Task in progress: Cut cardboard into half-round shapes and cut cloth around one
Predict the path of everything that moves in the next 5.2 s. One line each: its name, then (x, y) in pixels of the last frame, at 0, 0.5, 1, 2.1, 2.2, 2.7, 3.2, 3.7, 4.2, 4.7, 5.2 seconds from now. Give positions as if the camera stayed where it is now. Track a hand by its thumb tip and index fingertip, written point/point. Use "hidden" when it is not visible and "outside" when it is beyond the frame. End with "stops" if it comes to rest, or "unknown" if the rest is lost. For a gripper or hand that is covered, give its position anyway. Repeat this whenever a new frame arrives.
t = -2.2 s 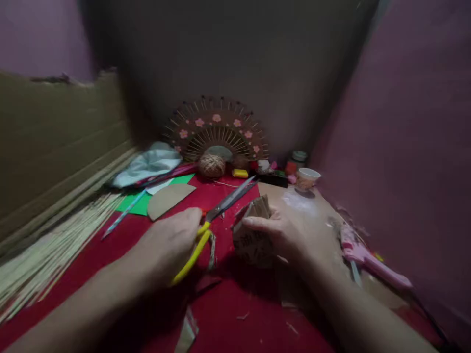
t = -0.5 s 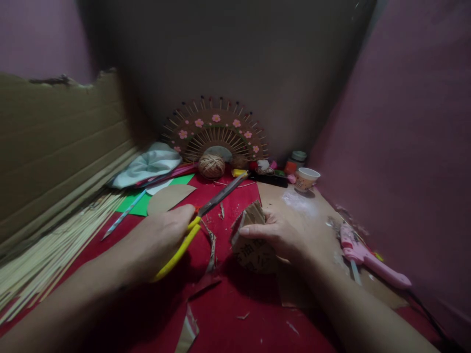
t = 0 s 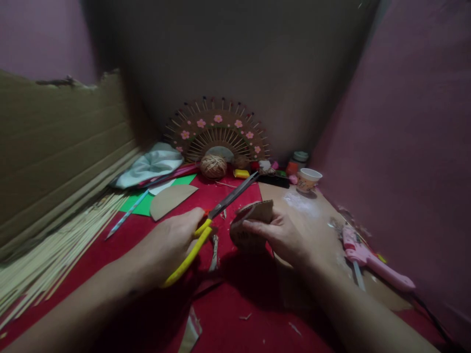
yellow-handled scissors: (210, 219) (211, 215) (206, 217) (216, 245) (216, 245) (214, 245) (212, 246) (211, 245) (221, 197) (205, 193) (210, 198)
creased half-round cardboard piece: (252, 225) (234, 235) (256, 257) (293, 250) (292, 250) (288, 246) (286, 246) (286, 246) (280, 256) (260, 212) (265, 210)
left hand: (212, 233)/(201, 237) (226, 232)/(218, 256) (214, 237)/(204, 254) (215, 261)/(204, 261) (216, 261)/(204, 261) (213, 257)/(199, 262) (209, 258)/(196, 261) (204, 257)/(192, 262) (245, 227)/(233, 227) (233, 209)/(222, 207) (216, 212)/(210, 219)
right hand: (245, 223)/(240, 220) (235, 232)/(222, 211) (237, 243)/(247, 237) (282, 230)/(275, 219) (280, 230)/(274, 219) (278, 229)/(272, 217) (277, 230)/(272, 218) (276, 230)/(272, 219) (269, 241)/(263, 229) (273, 220)/(258, 206) (277, 214)/(265, 206)

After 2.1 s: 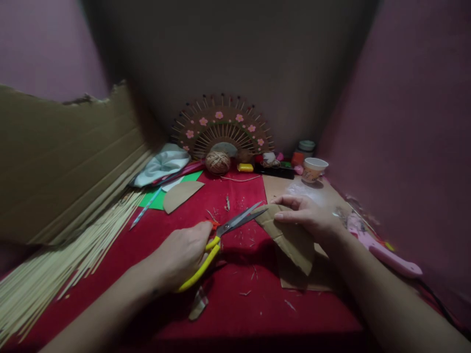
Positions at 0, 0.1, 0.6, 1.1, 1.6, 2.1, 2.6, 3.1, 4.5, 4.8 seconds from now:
yellow-handled scissors: (219, 233) (219, 233) (217, 233) (216, 234) (215, 233) (219, 190) (205, 187) (211, 192) (218, 209) (218, 207)
creased half-round cardboard piece: (288, 236) (286, 237) (283, 233) (281, 233) (281, 233) (273, 241) (256, 203) (262, 200) (271, 194) (272, 194)
left hand: (218, 246)/(209, 247) (218, 246)/(209, 246) (216, 243)/(205, 247) (213, 244)/(203, 247) (209, 243)/(200, 248) (241, 216)/(231, 217) (231, 201)/(222, 199) (218, 204)/(213, 211) (212, 223)/(210, 223) (214, 220)/(207, 223)
right hand: (277, 218)/(272, 209) (275, 219)/(271, 209) (273, 218)/(269, 207) (272, 219)/(269, 208) (271, 219)/(269, 209) (263, 228)/(259, 218) (267, 209)/(255, 198) (272, 204)/(262, 197) (279, 200)/(271, 198) (278, 199)/(272, 196)

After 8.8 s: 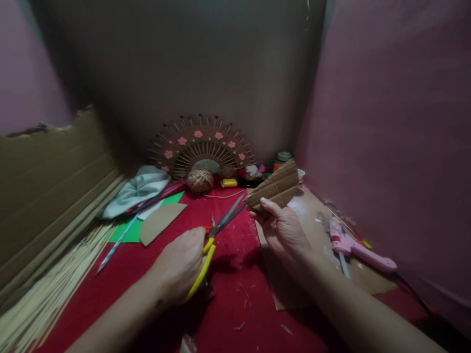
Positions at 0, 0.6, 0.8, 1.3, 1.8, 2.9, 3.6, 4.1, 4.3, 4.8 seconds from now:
yellow-handled scissors: (213, 234) (215, 238) (215, 238) (214, 238) (213, 239) (215, 243) (215, 245) stops
creased half-round cardboard piece: (275, 188) (264, 197) (263, 198) (262, 199) (261, 201) (265, 204) (264, 206) (264, 206) (262, 208) (266, 207)
left hand: (211, 248)/(205, 252) (213, 249)/(206, 255) (211, 251)/(207, 257) (210, 254)/(206, 257) (206, 255)/(202, 256) (212, 254)/(206, 258) (209, 258)/(203, 264) (213, 254)/(207, 263) (211, 257)/(203, 264) (208, 257)/(205, 261)
right hand: (263, 201)/(265, 199) (251, 210)/(256, 204) (249, 211)/(253, 203) (248, 211)/(252, 206) (247, 212)/(250, 209) (248, 218)/(252, 209) stops

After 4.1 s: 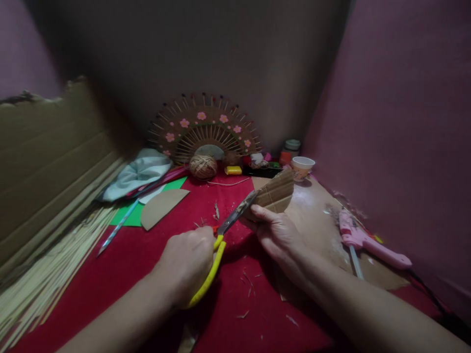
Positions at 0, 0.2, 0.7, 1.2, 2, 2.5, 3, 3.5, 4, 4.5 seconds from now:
creased half-round cardboard piece: (272, 194) (270, 196) (274, 195) (265, 200) (259, 200) (257, 208) (257, 207) (258, 210) stops
right hand: (252, 209)/(255, 199) (252, 209)/(254, 199) (254, 207)/(258, 199) (246, 215)/(247, 203) (249, 211)/(250, 205) (265, 194)/(265, 185) (264, 192)/(265, 185) (266, 195)/(264, 188) (265, 197)/(263, 192) (265, 196)/(265, 193)

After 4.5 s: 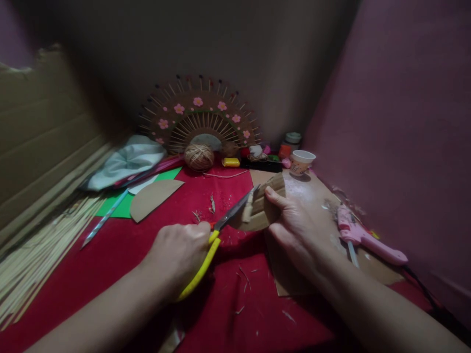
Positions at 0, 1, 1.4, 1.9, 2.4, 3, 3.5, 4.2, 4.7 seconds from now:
yellow-handled scissors: (216, 229) (216, 226) (215, 229) (216, 230) (209, 212) (205, 214) (212, 220) (217, 226) (216, 223)
left hand: (209, 240)/(201, 247) (211, 249)/(201, 248) (210, 248)/(200, 250) (211, 243)/(201, 251) (211, 240)/(198, 235) (205, 228)/(196, 235) (212, 241)/(200, 241) (210, 253)/(204, 245) (213, 249)/(203, 243)

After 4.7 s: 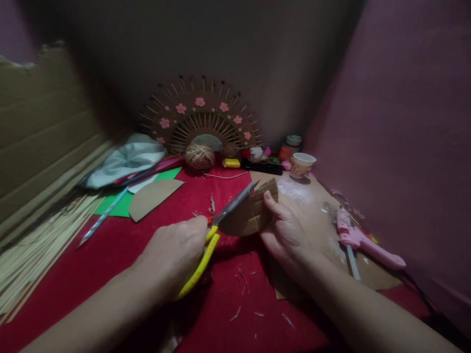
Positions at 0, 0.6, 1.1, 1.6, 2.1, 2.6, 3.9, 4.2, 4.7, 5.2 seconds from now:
creased half-round cardboard piece: (251, 211) (250, 214) (250, 216) (250, 216) (243, 218) (241, 221) (238, 225) (243, 214) (242, 222) (241, 223)
left hand: (212, 251)/(202, 244) (212, 248)/(206, 246) (207, 261)/(203, 250) (208, 258)/(204, 247) (206, 254)/(195, 241) (205, 259)/(200, 249) (211, 264)/(202, 251) (210, 255)/(197, 248) (211, 259)/(201, 248) (212, 250)/(199, 243)
right hand: (267, 192)/(260, 191) (265, 194)/(257, 189) (264, 195)/(256, 193) (262, 196)/(255, 194) (261, 194)/(257, 201) (259, 198)/(251, 200) (257, 200)/(251, 204) (266, 192)/(264, 198) (261, 196)/(253, 200) (260, 198)/(254, 200)

